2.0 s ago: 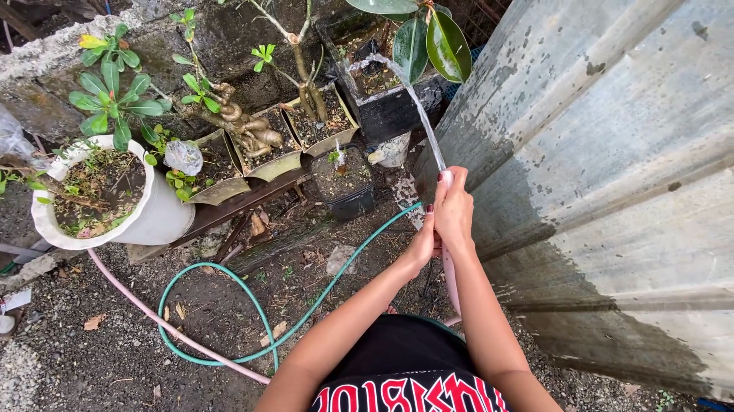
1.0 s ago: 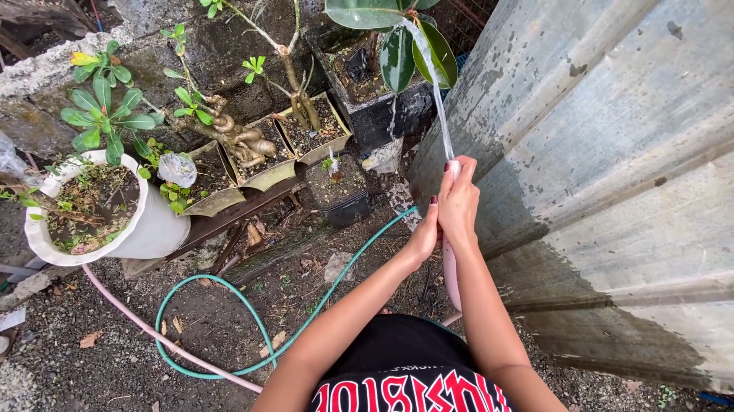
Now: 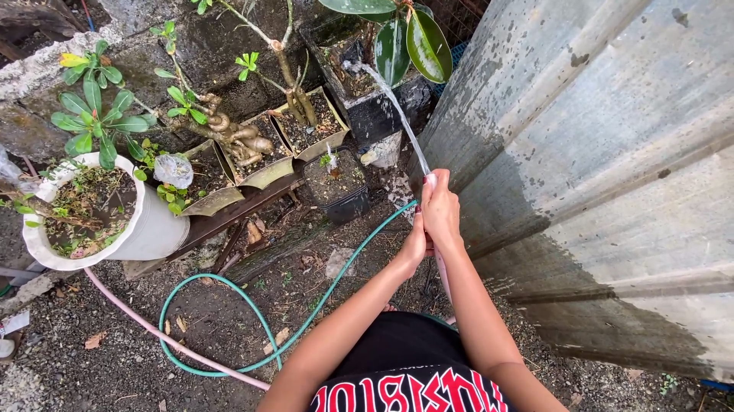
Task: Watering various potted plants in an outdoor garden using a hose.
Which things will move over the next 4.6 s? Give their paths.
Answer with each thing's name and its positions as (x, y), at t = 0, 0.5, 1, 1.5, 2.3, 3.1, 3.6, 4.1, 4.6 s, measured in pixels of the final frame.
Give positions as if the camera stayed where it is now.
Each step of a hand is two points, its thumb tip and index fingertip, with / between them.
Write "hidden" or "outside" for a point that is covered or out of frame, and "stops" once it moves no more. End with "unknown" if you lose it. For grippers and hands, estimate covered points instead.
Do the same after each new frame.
pink garden hose: (431, 182) (442, 184) (455, 179) (466, 178) (445, 172) (415, 174) (403, 178) (403, 183) (398, 184)
left hand: (418, 206)/(444, 227) (428, 207)/(450, 230) (437, 201)/(456, 228) (447, 194)/(464, 223) (433, 197)/(452, 221) (403, 201)/(427, 221) (390, 204)/(411, 224) (389, 204)/(407, 226) (384, 206)/(403, 231)
right hand: (427, 184)/(430, 180) (439, 186)/(443, 181) (450, 178)/(455, 177) (464, 177)/(469, 175) (443, 173)/(448, 170) (410, 177)/(415, 173) (394, 180)/(400, 177) (395, 184)/(402, 181) (390, 186)/(397, 183)

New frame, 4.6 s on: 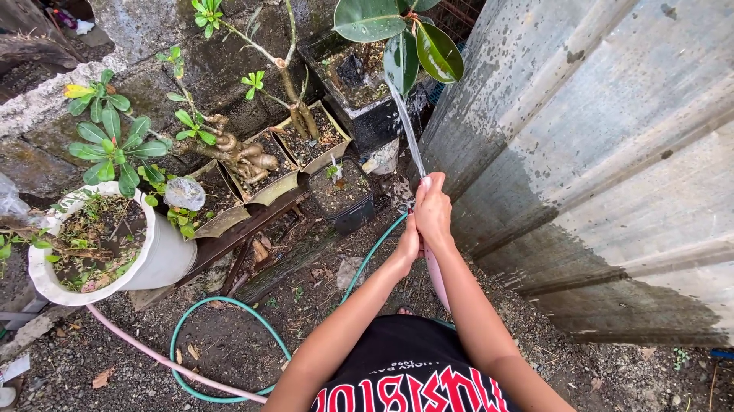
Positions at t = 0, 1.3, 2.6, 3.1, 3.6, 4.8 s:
pink garden hose: (425, 184) (409, 197) (397, 206) (413, 208) (423, 212) (397, 222)
left hand: (412, 207)/(432, 230) (400, 219)/(428, 236) (390, 209)/(398, 210) (418, 208)/(422, 217) (425, 216)/(420, 212) (401, 225)/(393, 219)
right hand: (422, 186)/(427, 183) (406, 198)/(410, 197) (392, 207)/(394, 206) (413, 209)/(414, 210) (426, 214)/(424, 212) (398, 224)/(397, 224)

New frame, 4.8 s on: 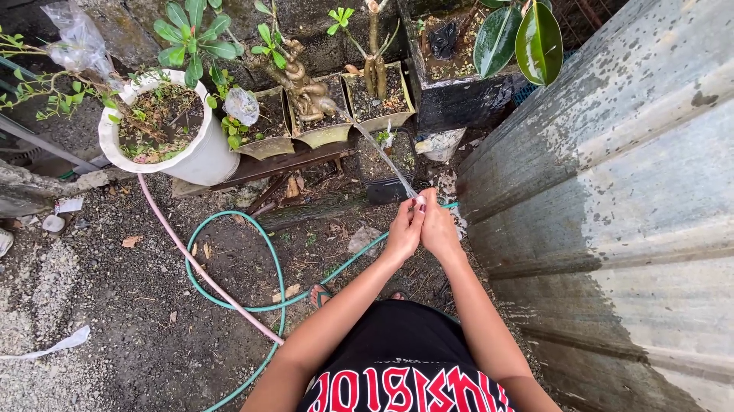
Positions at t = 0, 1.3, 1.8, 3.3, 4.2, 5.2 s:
pink garden hose: (420, 203) (386, 210) (376, 205) (440, 180) (454, 177) (448, 171)
left hand: (423, 207)/(418, 199) (314, 167)/(309, 150) (314, 170)/(305, 157) (311, 163)/(307, 151) (331, 167)/(329, 155) (334, 171)/(337, 161)
right hand: (419, 204)/(418, 204) (384, 216)/(384, 210) (375, 209)/(373, 206) (437, 178)/(438, 174) (450, 177)/(451, 171) (445, 170)/(447, 167)

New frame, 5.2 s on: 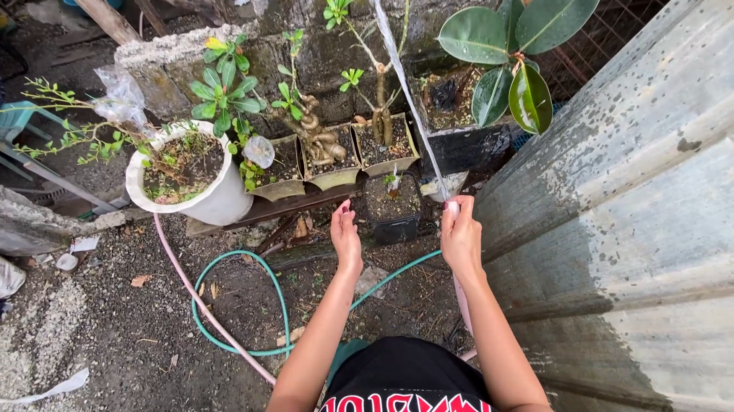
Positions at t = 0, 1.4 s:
pink garden hose: (453, 211) (513, 346)
left hand: (345, 212)/(348, 203) (391, 336)/(389, 325)
right hand: (450, 210)/(452, 207) (513, 345)/(514, 344)

